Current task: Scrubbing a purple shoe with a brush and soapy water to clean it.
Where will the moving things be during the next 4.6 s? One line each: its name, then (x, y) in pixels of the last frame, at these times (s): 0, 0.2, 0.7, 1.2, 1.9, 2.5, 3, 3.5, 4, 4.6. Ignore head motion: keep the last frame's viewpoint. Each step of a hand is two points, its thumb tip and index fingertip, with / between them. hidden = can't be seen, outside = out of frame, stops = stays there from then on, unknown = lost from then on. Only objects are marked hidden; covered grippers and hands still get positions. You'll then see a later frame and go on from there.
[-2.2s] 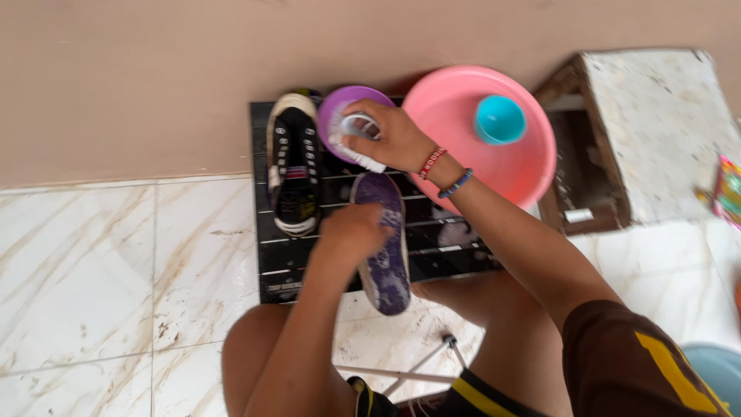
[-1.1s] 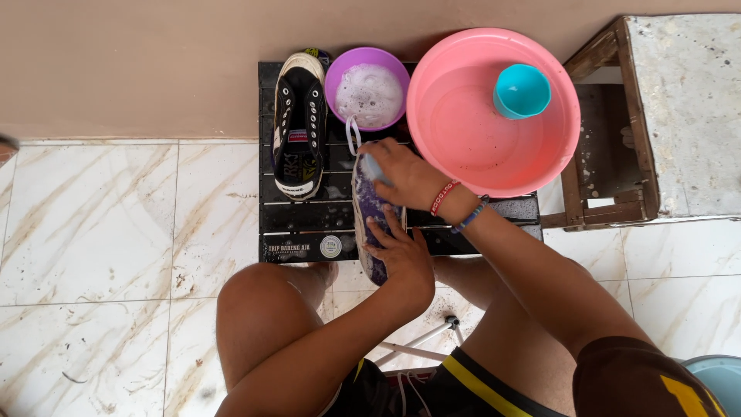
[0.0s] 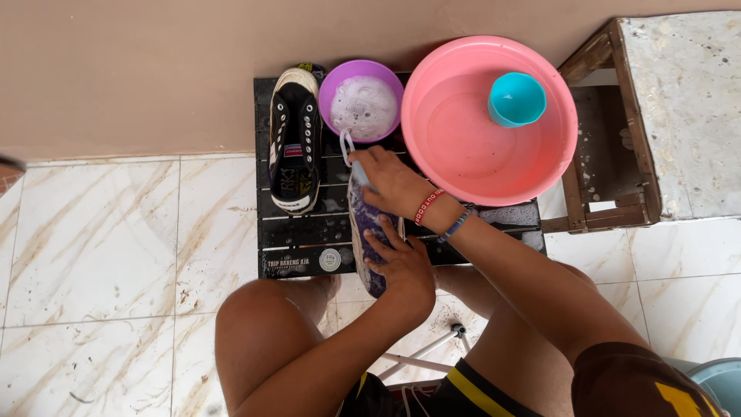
small pale blue scrub brush: (362, 176) (370, 182) (362, 194) (358, 185) (370, 178) (355, 189) (353, 181) (362, 171) (361, 167) (383, 147)
left hand: (410, 255)/(399, 230) (406, 251)/(400, 235) (399, 251)/(399, 243) (403, 259)/(405, 232) (408, 262)/(408, 233) (406, 265)/(407, 232) (402, 258)/(405, 230) (400, 260)/(406, 229) (420, 269)/(408, 236) (411, 228)/(358, 179)
right hand: (365, 189)/(351, 156) (368, 198)/(367, 166) (361, 205)/(353, 173) (360, 196)/(349, 162) (368, 196)/(363, 161) (356, 198)/(342, 171) (353, 191)/(338, 166) (360, 181)/(351, 153) (359, 179)/(355, 149) (372, 162)/(388, 130)

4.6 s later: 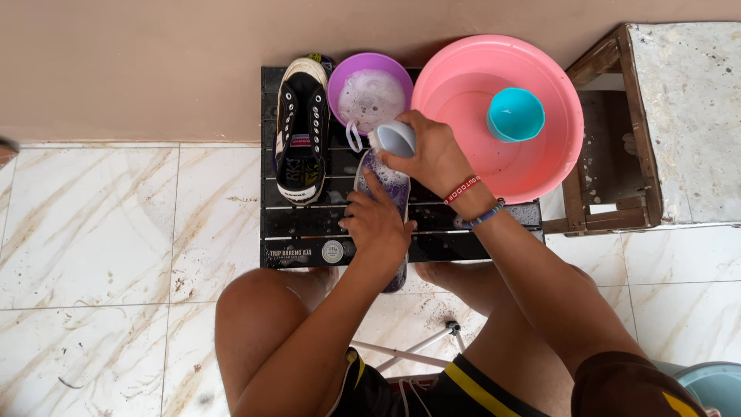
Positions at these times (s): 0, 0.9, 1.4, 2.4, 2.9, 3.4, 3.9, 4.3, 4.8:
purple shoe insole: (383, 220) (360, 236) (358, 221) (387, 237) (385, 243) stops
small pale blue scrub brush: (393, 140) (412, 186) (407, 210) (399, 190) (382, 189) (394, 198) (376, 192) (374, 179) (377, 184)
left hand: (415, 223)/(365, 172) (369, 243)/(388, 193) (358, 234)/(376, 185) (410, 235)/(359, 208) (408, 248)/(356, 227) (385, 246)/(367, 236) (396, 251)/(395, 245) (393, 252)/(394, 245) (391, 242)/(396, 243)
right hand: (381, 155)/(398, 123) (405, 193)/(412, 165) (411, 224)/(405, 201) (397, 192)/(403, 188) (380, 192)/(385, 184) (388, 189)/(390, 194) (363, 188)/(370, 191) (363, 176)/(370, 178) (365, 181)/(371, 183)

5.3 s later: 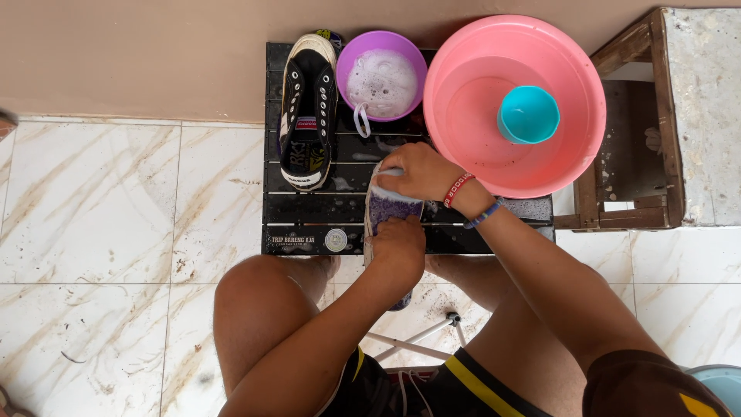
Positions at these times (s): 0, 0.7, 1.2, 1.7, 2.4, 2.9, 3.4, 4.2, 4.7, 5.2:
small pale blue scrub brush: (391, 183) (384, 168) (384, 184) (389, 200) (382, 186) (390, 199) (403, 207) (407, 185) (411, 203) (392, 224)
left hand: (399, 223)/(398, 230) (406, 251)/(406, 240) (407, 248)/(408, 238) (408, 247)/(406, 236) (396, 245)/(406, 240) (394, 247)/(405, 239) (401, 249)/(408, 237) (408, 254)/(409, 232) (428, 301)/(402, 253) (419, 267)/(359, 227)
right hand: (377, 177)/(380, 180) (374, 170)/(379, 169) (372, 189)/(380, 191) (375, 201)/(388, 207) (368, 184)/(379, 188) (378, 198)/(384, 201) (395, 211)/(402, 214) (394, 183)/(405, 184) (410, 206)/(407, 186) (393, 233)/(366, 206)

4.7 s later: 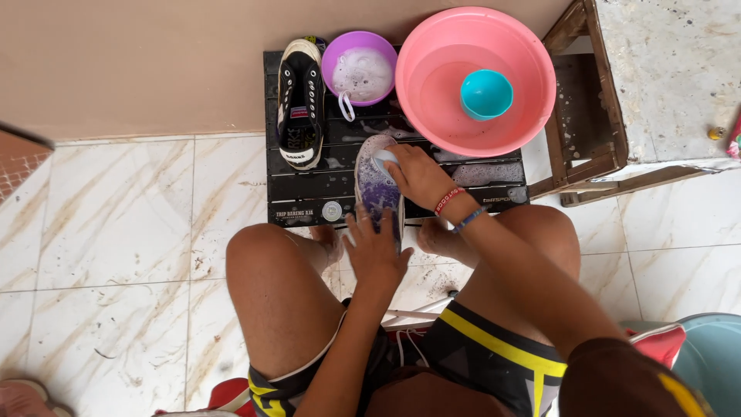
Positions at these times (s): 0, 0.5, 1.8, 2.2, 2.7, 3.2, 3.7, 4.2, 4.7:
small pale blue scrub brush: (387, 162) (371, 179) (378, 186) (379, 186) (378, 193) (379, 180) (373, 164) (377, 154) (388, 157)
left hand: (410, 252)/(384, 212) (401, 223)/(346, 191) stops
right hand: (385, 163)/(383, 149) (373, 187)/(348, 164) (378, 202)/(356, 177) (377, 200)/(356, 176) (377, 210)/(359, 183) (380, 196)/(364, 168) (374, 179)/(361, 147) (375, 167)/(369, 135) (387, 174)/(379, 143)

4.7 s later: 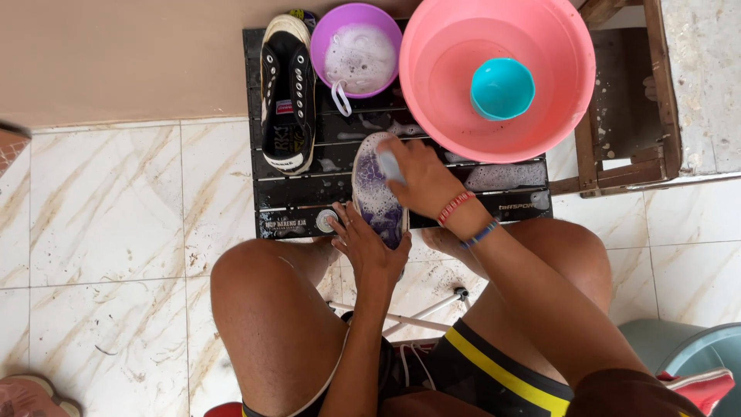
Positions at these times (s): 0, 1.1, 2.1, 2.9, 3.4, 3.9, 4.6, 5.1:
small pale blue scrub brush: (390, 166) (390, 170) (387, 157) (386, 147) (385, 171) (385, 203) (388, 168) (393, 179)
right hand: (389, 185)/(379, 149) (384, 187)/(387, 150) (380, 171)/(387, 136) (377, 156)/(384, 122) (380, 186)/(380, 151) (385, 216)/(370, 187) (382, 181)/(376, 145) (394, 198)/(381, 166)

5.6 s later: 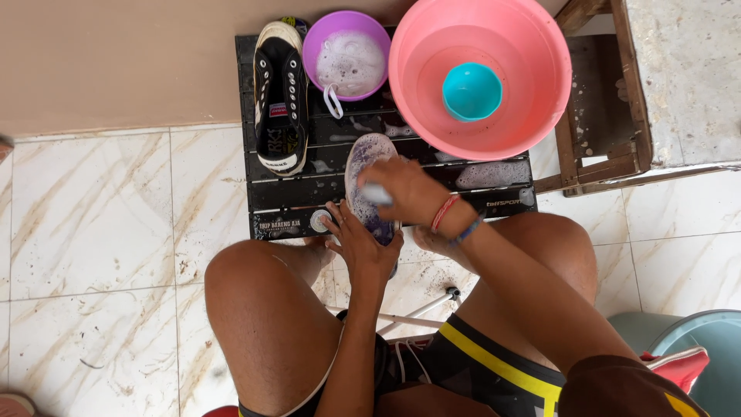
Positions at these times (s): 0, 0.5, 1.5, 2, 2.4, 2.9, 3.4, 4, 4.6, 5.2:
small pale blue scrub brush: (375, 193) (383, 206) (383, 208) (374, 180) (373, 210) (362, 188) (359, 159) (369, 142) (374, 206) (380, 194)
right hand: (379, 209)/(361, 185) (389, 219)/(370, 197) (387, 223)/(375, 199) (379, 196)/(368, 168) (381, 223)/(362, 202) (363, 199)/(352, 179) (355, 173)/(353, 139) (362, 154)/(362, 119) (366, 216)/(359, 199) (371, 202)/(369, 187)

